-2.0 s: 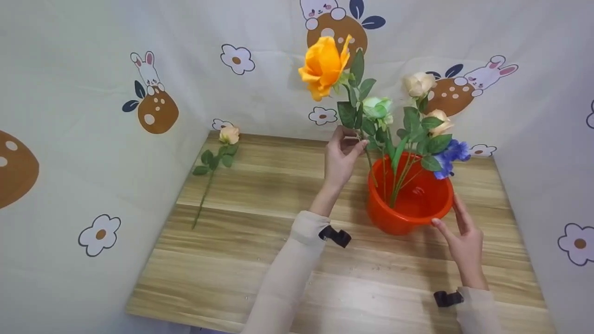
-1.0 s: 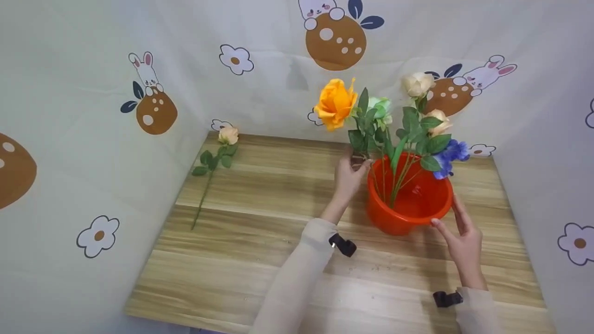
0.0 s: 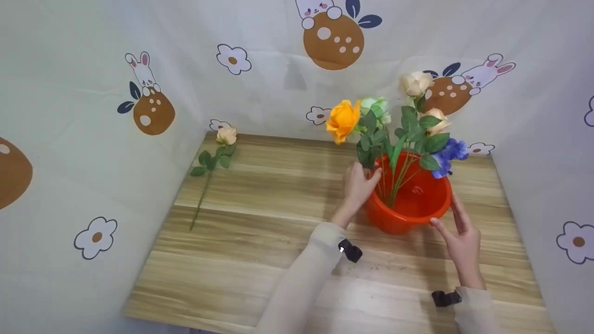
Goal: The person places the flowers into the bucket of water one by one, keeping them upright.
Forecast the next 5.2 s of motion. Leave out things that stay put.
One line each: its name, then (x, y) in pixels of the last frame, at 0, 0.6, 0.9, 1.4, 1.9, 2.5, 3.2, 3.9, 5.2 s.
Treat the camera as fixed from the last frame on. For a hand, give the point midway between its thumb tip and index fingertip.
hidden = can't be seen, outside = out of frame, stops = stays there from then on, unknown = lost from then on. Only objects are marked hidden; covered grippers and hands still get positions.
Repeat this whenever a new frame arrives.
peach rose with leafy stem: (212, 166) (212, 166) (212, 166) (212, 166) (212, 166) (212, 166) (212, 166) (215, 167) (196, 134)
left hand: (372, 167) (364, 165) (360, 168) (344, 167) (313, 163) (253, 157) (198, 176) (205, 197) (204, 178)

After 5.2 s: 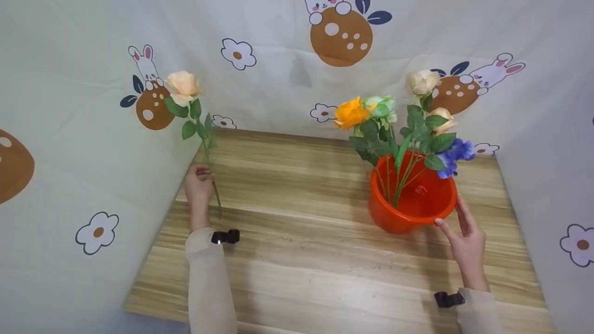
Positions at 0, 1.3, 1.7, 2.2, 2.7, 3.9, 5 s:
peach rose with leafy stem: (200, 130) (219, 121) (234, 117) (263, 112) (293, 114) (366, 134) hidden
left hand: (207, 174) (241, 164) (257, 161) (287, 160) (319, 161) (375, 172) unknown

